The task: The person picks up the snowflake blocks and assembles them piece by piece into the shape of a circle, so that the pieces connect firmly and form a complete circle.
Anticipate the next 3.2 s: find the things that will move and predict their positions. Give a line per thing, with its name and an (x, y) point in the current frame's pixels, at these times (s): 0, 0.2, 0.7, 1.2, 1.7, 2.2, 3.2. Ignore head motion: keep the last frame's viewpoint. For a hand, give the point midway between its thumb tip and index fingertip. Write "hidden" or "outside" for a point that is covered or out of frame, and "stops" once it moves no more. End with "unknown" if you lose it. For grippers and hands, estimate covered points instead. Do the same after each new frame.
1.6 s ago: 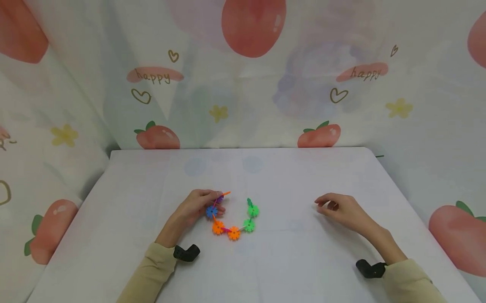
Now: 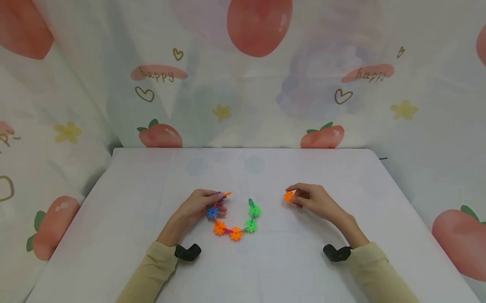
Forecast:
orange snowflake block: (289, 197) (278, 195) (250, 188) (237, 190) (234, 192) (233, 193) (233, 196)
right hand: (298, 197) (287, 194) (259, 187) (246, 189) (244, 191) (253, 193) (252, 200)

